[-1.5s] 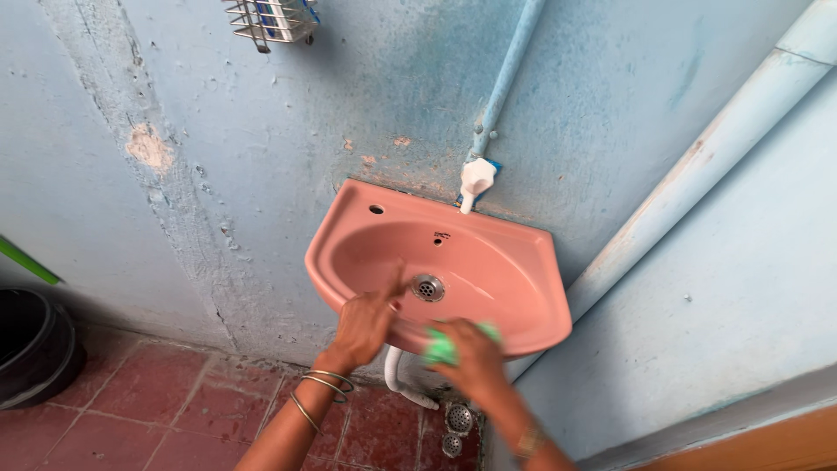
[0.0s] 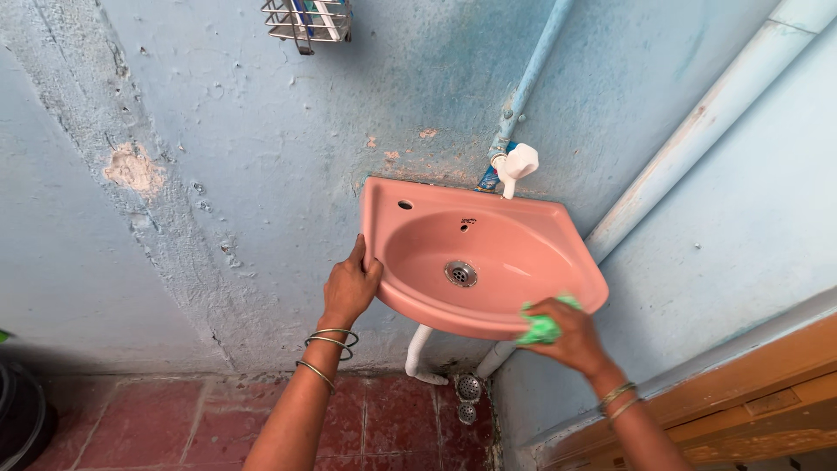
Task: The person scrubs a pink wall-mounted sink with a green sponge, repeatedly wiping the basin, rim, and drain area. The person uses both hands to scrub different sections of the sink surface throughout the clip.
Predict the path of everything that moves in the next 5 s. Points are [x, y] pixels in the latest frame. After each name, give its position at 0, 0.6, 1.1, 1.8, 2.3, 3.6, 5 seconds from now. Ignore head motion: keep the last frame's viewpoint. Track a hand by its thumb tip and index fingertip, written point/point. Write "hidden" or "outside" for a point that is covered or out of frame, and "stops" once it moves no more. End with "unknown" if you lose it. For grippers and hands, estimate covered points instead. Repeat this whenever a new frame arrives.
green sponge: [544, 324] [506, 333] [493, 322] [487, 324] [599, 295] [517, 327] [378, 275]
left hand: [373, 262]/[359, 237] [378, 256]/[374, 230] [474, 299]/[460, 315] [471, 298]/[459, 314] [474, 300]/[466, 308] [474, 298]/[466, 305] [359, 262]/[352, 243]
right hand: [519, 346]/[528, 313] [493, 352]/[496, 315] [475, 343]/[486, 308] [479, 346]/[481, 303] [585, 318]/[588, 286] [500, 344]/[509, 313] [381, 295]/[382, 255]

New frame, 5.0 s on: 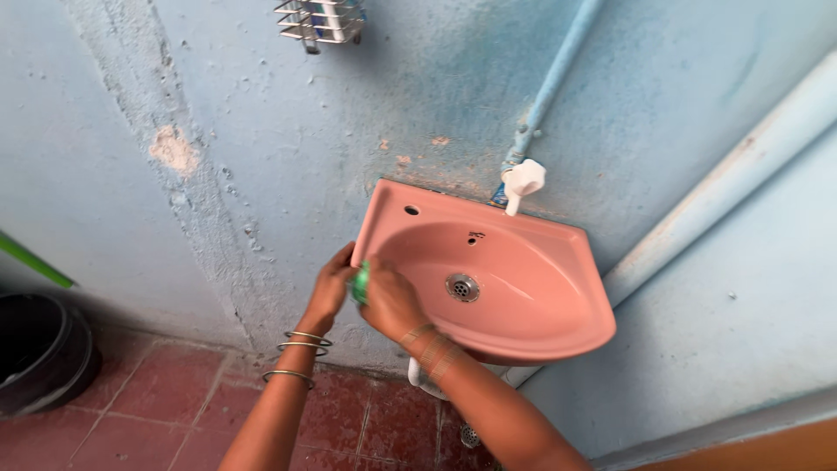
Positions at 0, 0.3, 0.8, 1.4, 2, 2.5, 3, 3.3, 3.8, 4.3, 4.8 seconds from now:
green sponge: [361, 283] [450, 344] [429, 336] [489, 339] [434, 323] [429, 326] [443, 323] [445, 264] [464, 258] [535, 325] [411, 275]
left hand: [351, 266]/[351, 246] [400, 277]/[410, 267] [417, 309]/[403, 313] [435, 281]/[428, 270] [434, 266]/[412, 232] [432, 267]/[414, 240] [431, 270]/[414, 247] [433, 277]/[412, 250] [429, 288]/[410, 292] stops
right hand: [361, 304]/[368, 263] [444, 360]/[450, 317] [422, 357]/[433, 315] [507, 339]/[503, 329] [425, 343]/[414, 316] [431, 331]/[422, 325] [443, 321]/[435, 311] [440, 281]/[418, 262] [460, 272]/[428, 258] [544, 332]/[530, 314] [430, 305]/[431, 300]

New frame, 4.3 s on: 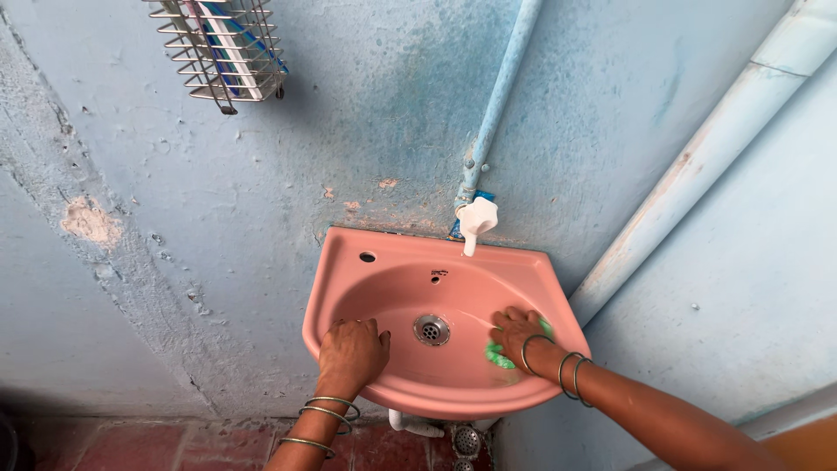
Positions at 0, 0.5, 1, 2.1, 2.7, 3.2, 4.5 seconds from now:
green sponge: [507, 348] [372, 316] [391, 315] [510, 270] [530, 285] [561, 318] [593, 378]
left hand: [386, 332]/[369, 340] [387, 330]/[371, 339] [389, 325]/[370, 305] [381, 333]/[363, 329] [449, 377]/[428, 369] [479, 424]/[448, 386] [422, 378]/[405, 385]
right hand: [517, 355]/[501, 337] [397, 346]/[398, 339] [386, 363]/[387, 362] [511, 274]/[513, 258] [529, 297]/[535, 278] [555, 331]/[571, 313] [576, 366]/[575, 366]

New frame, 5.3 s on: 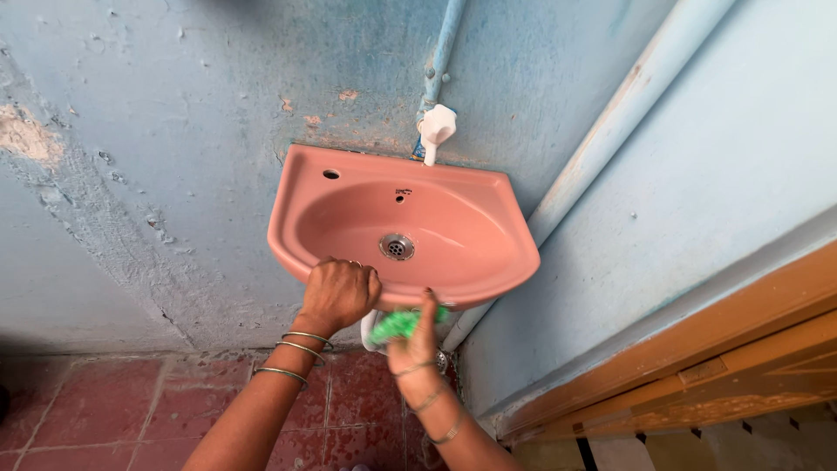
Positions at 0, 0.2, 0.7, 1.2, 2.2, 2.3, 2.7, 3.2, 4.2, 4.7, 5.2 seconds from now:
green sponge: [399, 324] [438, 317] [422, 314] [484, 285] [281, 232] [287, 230] [308, 231] [287, 195] [283, 206] [343, 253] [396, 273]
left hand: [372, 274]/[359, 289] [368, 274]/[357, 286] [373, 276]/[374, 252] [349, 331]/[314, 280] [297, 244]/[294, 248] [307, 238]/[302, 240] [324, 234]/[323, 240] [312, 213]/[310, 211] [304, 237]/[305, 231] [383, 286]/[372, 269] [433, 306]/[421, 288]
right hand: [433, 299]/[419, 288] [459, 289]/[451, 285] [386, 317]/[435, 295] [487, 290]/[493, 272] [445, 254]/[445, 260] [443, 255]/[445, 259] [448, 249]/[450, 252] [445, 258]/[446, 257] [443, 260]/[446, 258] [453, 253]/[453, 258] [465, 253]/[460, 256]

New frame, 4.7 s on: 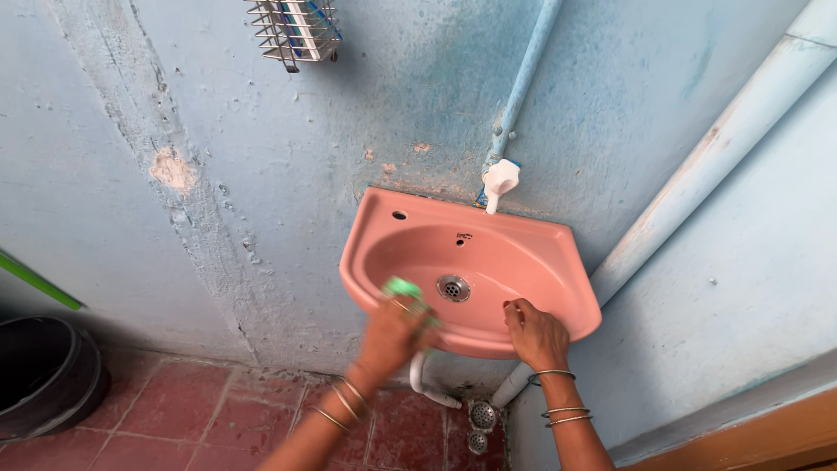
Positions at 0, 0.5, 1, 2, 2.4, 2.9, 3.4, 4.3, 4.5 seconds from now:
green sponge: [405, 294] [453, 319] [401, 292] [547, 320] [404, 300] [408, 299] [467, 313] [381, 288] [354, 269]
left hand: [439, 329]/[430, 312] [486, 356]/[476, 336] [435, 317]/[433, 308] [583, 342]/[578, 330] [441, 314]/[431, 313] [440, 314]/[433, 309] [499, 331]/[490, 321] [390, 297]/[393, 296] [355, 270]/[359, 270]
right hand: [510, 306]/[510, 310] [521, 307]/[516, 309] [534, 311]/[523, 304] [554, 285]/[547, 262] [544, 293]/[537, 291] [523, 318]/[514, 329] [523, 312]/[509, 318] stops

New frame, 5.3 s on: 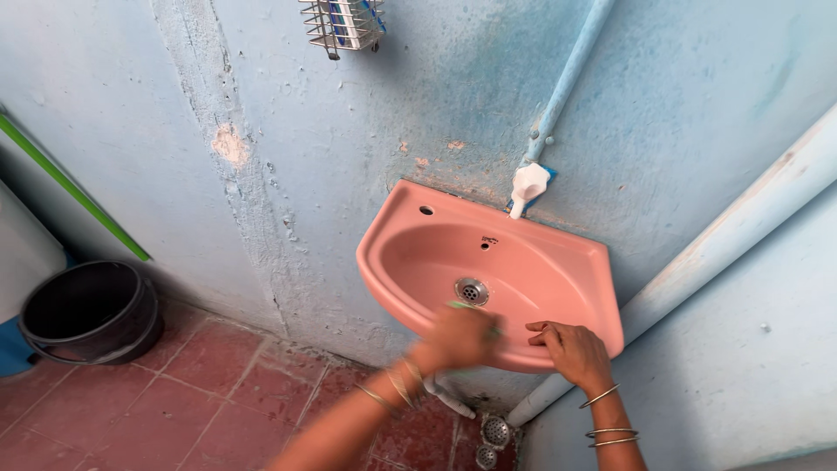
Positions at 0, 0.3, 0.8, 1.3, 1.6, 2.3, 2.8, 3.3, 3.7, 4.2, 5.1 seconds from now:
green sponge: [471, 317] [399, 268] [426, 272] [439, 279] [504, 314] [464, 259] [425, 271] [412, 264] [410, 243] [408, 212] [418, 286]
left hand: [495, 338]/[485, 335] [438, 303]/[428, 297] [446, 308]/[445, 296] [453, 313]/[450, 303] [515, 341]/[525, 311] [454, 292]/[470, 278] [457, 318]/[470, 303] [464, 324]/[480, 311] [427, 318]/[445, 306] [417, 249]/[427, 225] [433, 316]/[434, 296]
right hand: [547, 328]/[532, 330] [547, 325]/[531, 328] [555, 323]/[537, 329] [554, 323]/[536, 326] [552, 322]/[534, 322] [556, 318]/[537, 321] [556, 318]/[538, 320] [561, 318]/[543, 318] stops

